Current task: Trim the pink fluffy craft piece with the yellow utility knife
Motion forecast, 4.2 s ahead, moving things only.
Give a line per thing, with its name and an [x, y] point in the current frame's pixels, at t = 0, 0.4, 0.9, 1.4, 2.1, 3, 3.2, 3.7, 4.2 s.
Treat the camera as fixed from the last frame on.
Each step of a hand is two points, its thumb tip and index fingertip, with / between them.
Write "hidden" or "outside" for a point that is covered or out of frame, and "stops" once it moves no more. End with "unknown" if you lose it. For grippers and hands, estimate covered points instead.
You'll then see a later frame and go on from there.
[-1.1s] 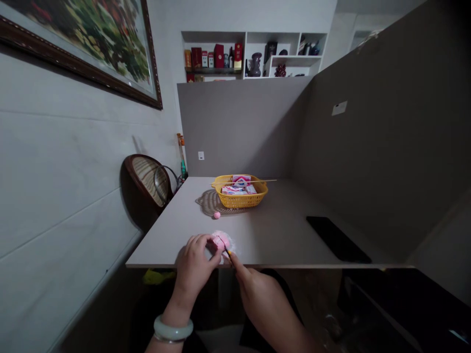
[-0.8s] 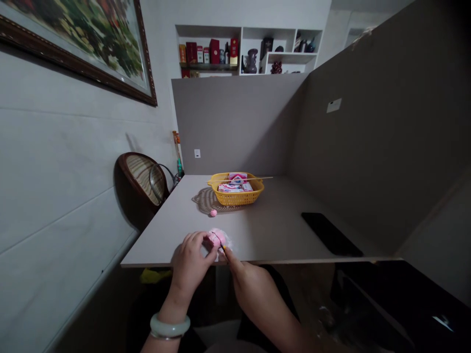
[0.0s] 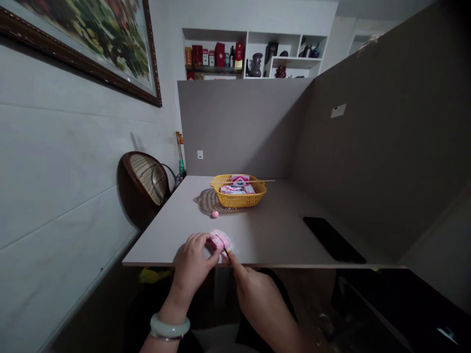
yellow utility knife: [227, 253] [227, 254] [227, 253] [230, 255] [226, 253] [226, 252] [233, 261] [227, 253] [228, 254]

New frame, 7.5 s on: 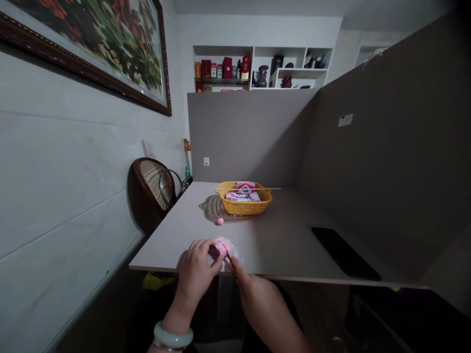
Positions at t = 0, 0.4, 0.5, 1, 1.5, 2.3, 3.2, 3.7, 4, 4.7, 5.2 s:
yellow utility knife: [231, 259] [229, 257] [234, 263] [237, 270] [238, 268] [238, 268] [236, 266] [231, 258] [236, 271] [231, 258] [260, 257]
right hand: [249, 289]/[233, 257] [249, 286]/[233, 257] [251, 290]/[234, 260] [256, 298]/[238, 266] [254, 296]/[236, 265] [257, 297]/[237, 264] [256, 298]/[238, 264] [249, 288]/[233, 255] [255, 302]/[237, 268] [248, 288]/[233, 257] [274, 279]/[259, 255]

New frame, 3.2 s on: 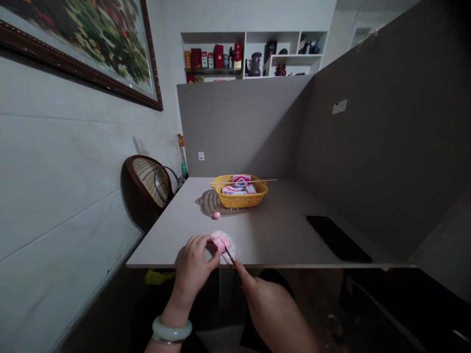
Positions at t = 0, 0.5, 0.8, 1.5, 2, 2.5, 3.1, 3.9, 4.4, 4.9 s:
pink fluffy craft piece: [219, 243] [220, 243] [218, 244] [219, 243] [217, 239] [214, 231] [219, 245] stops
yellow utility knife: [233, 260] [228, 252] [233, 264] [228, 253] [256, 250] [256, 258] [243, 261] [237, 262] [229, 256] [229, 256]
left hand: [216, 249]/[213, 243] [219, 247]/[217, 245] [217, 246]/[214, 242] [216, 247]/[213, 243] [215, 243]/[211, 238] [214, 233]/[209, 233] [217, 249]/[213, 244] stops
right hand: [254, 289]/[235, 258] [246, 280]/[230, 249] [252, 293]/[234, 261] [245, 280]/[230, 251] [270, 270]/[255, 247] [273, 282]/[255, 256] [258, 287]/[243, 260] [262, 298]/[238, 264] [256, 285]/[231, 258] [252, 285]/[231, 257]

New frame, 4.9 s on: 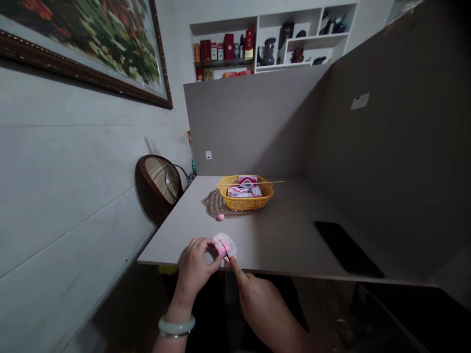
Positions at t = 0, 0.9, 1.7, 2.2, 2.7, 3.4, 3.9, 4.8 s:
yellow utility knife: [230, 258] [227, 252] [229, 256] [233, 264] [234, 267] [228, 256] [231, 266] [232, 261]
right hand: [251, 287]/[231, 259] [246, 284]/[232, 256] [246, 285]/[232, 256] [249, 293]/[234, 261] [251, 296]/[233, 262] [244, 285]/[230, 254] [248, 302]/[232, 264] [251, 295]/[233, 261]

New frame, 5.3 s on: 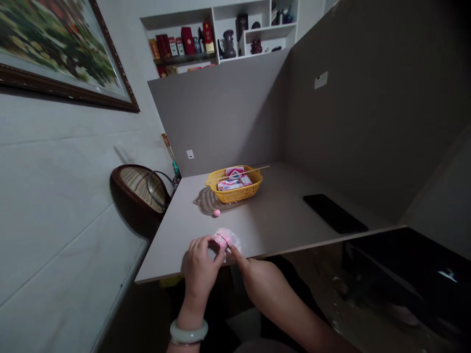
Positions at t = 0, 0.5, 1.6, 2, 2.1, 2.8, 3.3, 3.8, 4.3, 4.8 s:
yellow utility knife: [230, 249] hidden [236, 253] [236, 254] [233, 251] [241, 256] [233, 248] [234, 251] [241, 259] [244, 260]

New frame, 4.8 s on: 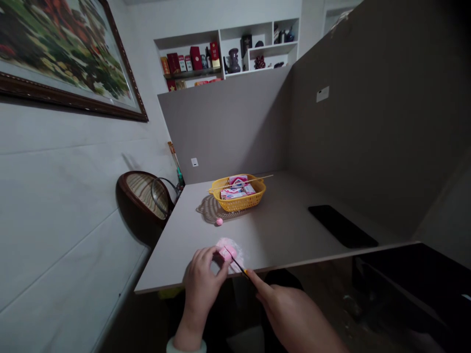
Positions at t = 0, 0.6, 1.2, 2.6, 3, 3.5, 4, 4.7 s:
yellow utility knife: [245, 272] [233, 259] [246, 273] [233, 260] [232, 259] [235, 262] [244, 271] [235, 261]
right hand: [266, 297]/[245, 269] [259, 288]/[238, 259] [265, 296]/[242, 269] [258, 285]/[237, 258] [258, 285]/[237, 259] [258, 287]/[237, 260] [262, 292]/[243, 266] [253, 275]/[231, 252]

